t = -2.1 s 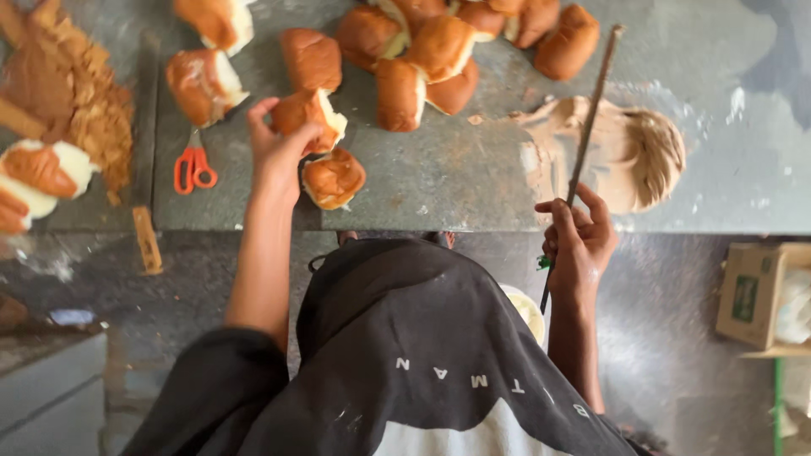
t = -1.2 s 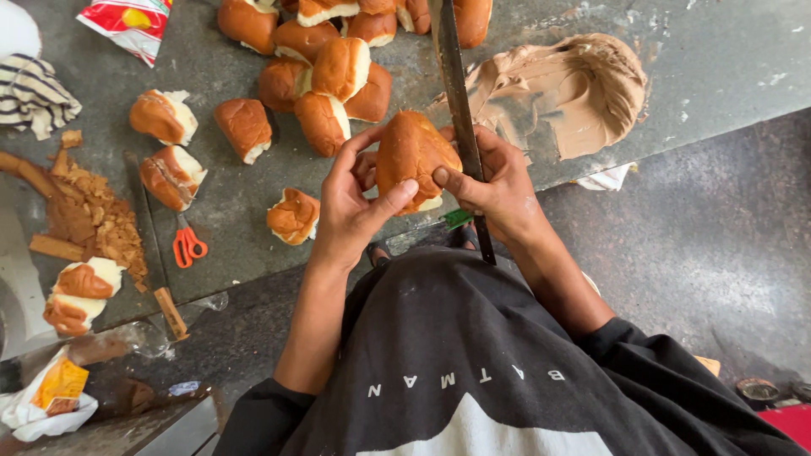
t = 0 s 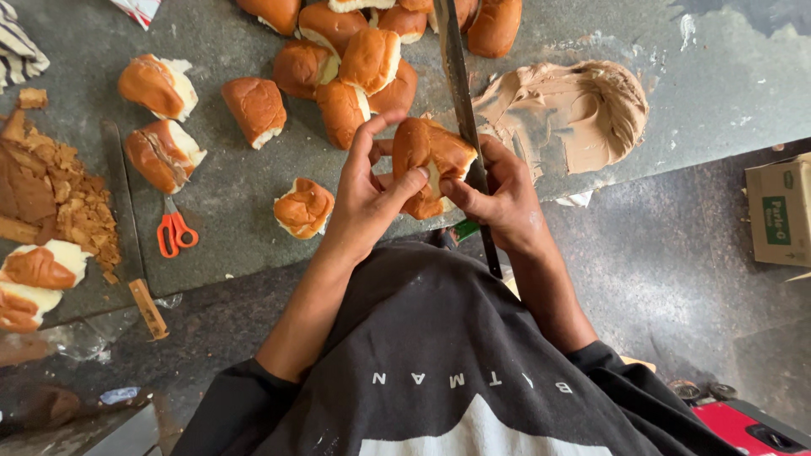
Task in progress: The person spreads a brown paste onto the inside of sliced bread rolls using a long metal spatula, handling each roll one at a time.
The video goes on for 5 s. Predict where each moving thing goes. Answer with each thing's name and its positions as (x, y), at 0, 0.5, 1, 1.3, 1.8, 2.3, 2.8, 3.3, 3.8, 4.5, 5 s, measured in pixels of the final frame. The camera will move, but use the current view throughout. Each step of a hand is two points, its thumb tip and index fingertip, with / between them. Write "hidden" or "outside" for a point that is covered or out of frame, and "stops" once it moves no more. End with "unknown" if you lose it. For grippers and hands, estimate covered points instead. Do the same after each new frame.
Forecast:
long metal spatula with green cutter: (465, 120) (454, 127) (410, 132) (420, 129) (452, 135) (508, 143) (531, 150) (525, 147) (505, 137) (480, 136) (553, 154)
sliced bread roll: (430, 166) (419, 177) (398, 182) (408, 191) (441, 208) (459, 175) (489, 157) (486, 155) (453, 149) (436, 158) (374, 175)
left hand: (422, 171)/(400, 109) (407, 194)/(395, 129) (383, 174)/(376, 140) (382, 181)/(384, 151) (421, 201)/(422, 157) (423, 159)/(416, 140) (474, 188)/(448, 119) (460, 167)/(451, 113) (429, 138)/(451, 119) (399, 133)/(433, 122) (340, 149)/(368, 140)
right hand: (447, 184)/(451, 152) (443, 190)/(436, 151) (419, 178)/(410, 158) (434, 178)/(426, 177) (450, 176)/(435, 164) (498, 195)/(502, 123) (490, 202)/(539, 108) (503, 189)/(528, 103) (465, 181)/(509, 110) (469, 174)/(486, 136) (548, 175)/(550, 152)

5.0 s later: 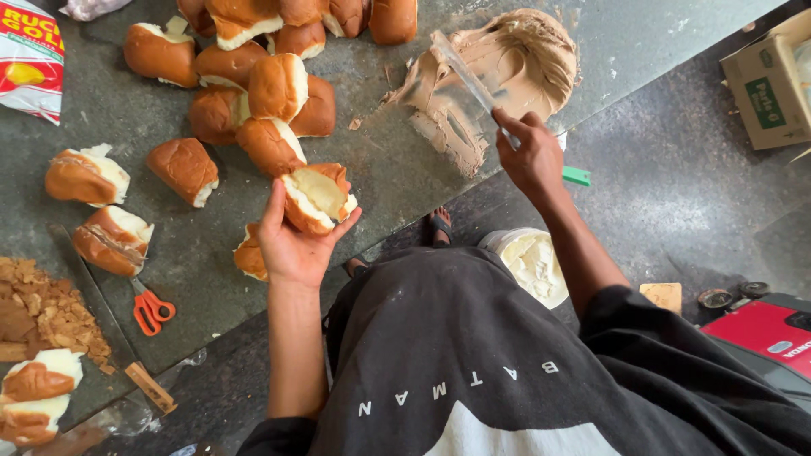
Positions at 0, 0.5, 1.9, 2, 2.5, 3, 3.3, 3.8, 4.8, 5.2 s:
long metal spatula with green cutter: (497, 114) (434, 184) (425, 135) (428, 160) (451, 176) (467, 190) (474, 177) (474, 146) (467, 180) (498, 188)
sliced bread roll: (317, 198) (321, 192) (303, 211) (304, 215) (308, 218) (317, 216) (321, 217) (337, 214) (316, 209) (316, 206)
left hand: (271, 185)/(302, 164) (275, 190)/(303, 167) (262, 207)/(278, 172) (265, 207)/(282, 176) (266, 208)/(295, 193) (271, 211)/(298, 184) (277, 208)/(303, 180) (298, 205)/(318, 175) (276, 197)/(302, 180) (270, 196)/(295, 180)
right hand: (498, 137)/(493, 113) (443, 195)/(426, 177) (446, 128)/(419, 136) (443, 152)/(417, 157) (460, 170)/(425, 188) (491, 205)/(428, 202) (498, 188)/(436, 188) (484, 155)/(442, 156) (452, 189)/(429, 193) (480, 210)/(464, 210)

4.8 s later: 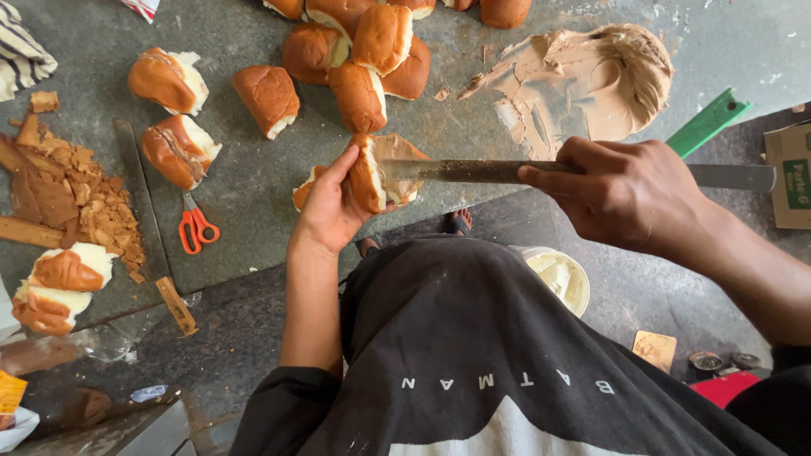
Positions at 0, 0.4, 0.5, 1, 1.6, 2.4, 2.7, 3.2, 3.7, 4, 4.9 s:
long metal spatula with green cutter: (570, 174) (599, 188) (593, 175) (620, 138) (546, 211) (516, 193) (569, 206) (576, 149) (532, 219) (518, 141) (527, 112)
sliced bread roll: (383, 172) (382, 168) (381, 168) (400, 168) (397, 153) (402, 148) (390, 148) (401, 178) (368, 181) (368, 182) (479, 141)
left hand: (350, 149)/(376, 140) (344, 146)/(370, 138) (345, 146)/(372, 137) (363, 147)/(388, 138) (348, 132)/(373, 124) (363, 123)/(393, 119) (354, 124)/(380, 116) (385, 143)/(406, 135) (347, 152)/(372, 151) (354, 146)/(386, 141) (406, 123)/(438, 105)
right hand: (551, 180)/(525, 178) (573, 206)/(555, 204) (580, 197)/(565, 190) (621, 152)/(609, 144) (551, 226)/(551, 210) (534, 218)/(523, 197) (583, 225)/(570, 211) (588, 159)/(574, 152) (542, 224)/(516, 219) (517, 185)/(519, 147) (502, 155)/(507, 102)

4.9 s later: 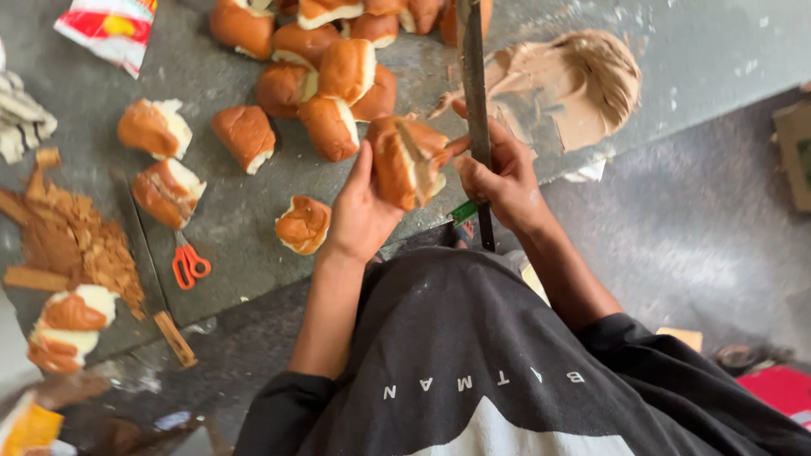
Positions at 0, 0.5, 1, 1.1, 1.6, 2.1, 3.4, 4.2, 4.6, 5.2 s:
long metal spatula with green cutter: (478, 120) (495, 109) (622, 116) (625, 115) (628, 122) outside outside outside outside outside
sliced bread roll: (407, 161) (437, 160) (312, 193) (255, 215) (199, 189) (219, 182) stops
left hand: (363, 147)/(397, 124) (450, 129)/(451, 106) (304, 179)/(303, 166) (253, 197)/(233, 194) (200, 169)/(155, 165) (778, 18)/(751, 1) outside (771, 25)/(735, 19) (781, 19)/(746, 12) outside/(784, 25)
right hand: (460, 165)/(458, 113) (512, 160)/(517, 126) (595, 145)/(599, 121) (597, 149)/(600, 129) (617, 151)/(618, 133) outside outside outside outside outside

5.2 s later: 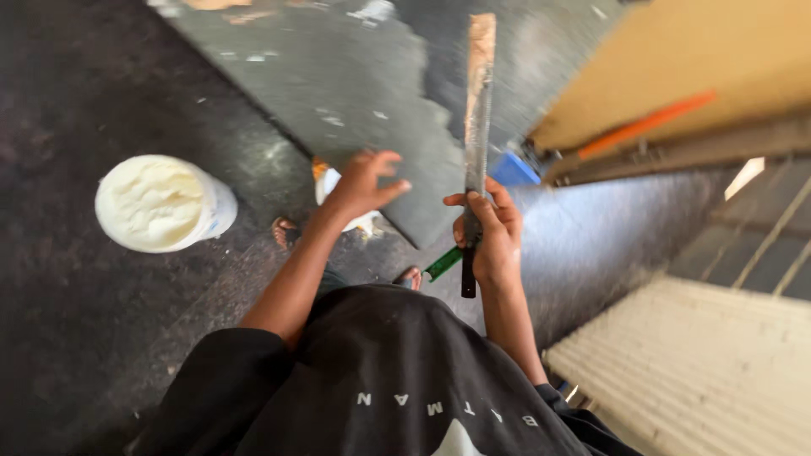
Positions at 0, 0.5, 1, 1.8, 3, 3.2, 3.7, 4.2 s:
long metal spatula with green cutter: (476, 158) outside outside outside outside outside outside outside
left hand: (401, 187)/(391, 158) (107, 110)/(112, 108) outside outside outside outside outside outside
right hand: (474, 194)/(470, 177) (190, 28)/(189, 12) outside outside outside outside outside outside

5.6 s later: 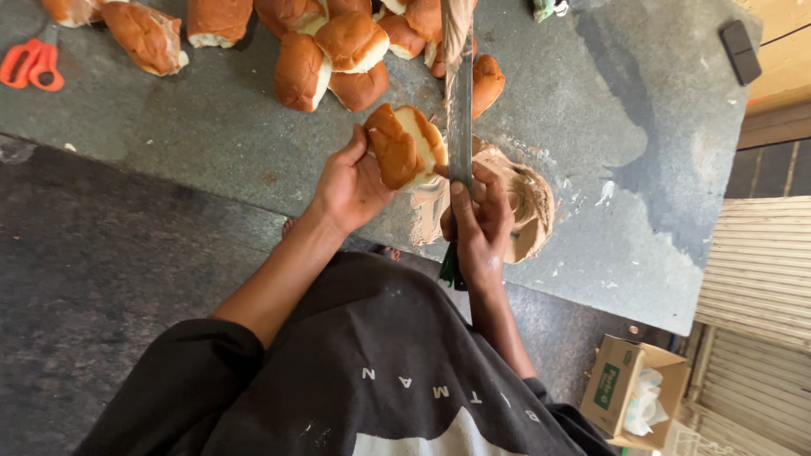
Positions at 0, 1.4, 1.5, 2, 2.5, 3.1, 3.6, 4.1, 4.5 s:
long metal spatula with green cutter: (459, 139) (531, 225) (522, 222) (601, 242) (597, 222) (583, 240) (582, 221) (574, 242) (584, 270)
dented sliced bread roll: (404, 146) (442, 133) (435, 119) (399, 108) (416, 184) (397, 169) (408, 189) (388, 157) (398, 151)
left hand: (355, 125)/(391, 114) (390, 96)/(428, 84) (378, 83)/(420, 73) (335, 90)/(364, 75) (358, 144)/(378, 147) (341, 139)/(361, 138) (354, 154)/(372, 152) (332, 132)/(359, 123) (348, 122)/(384, 116)
right hand: (461, 188)/(467, 166) (525, 248)/(532, 218) (519, 247)/(524, 217) (588, 253)/(591, 241) (594, 242)/(592, 218) (584, 250)/(553, 235) (579, 240)/(571, 217) (572, 264)/(565, 245) (580, 293)/(583, 283)

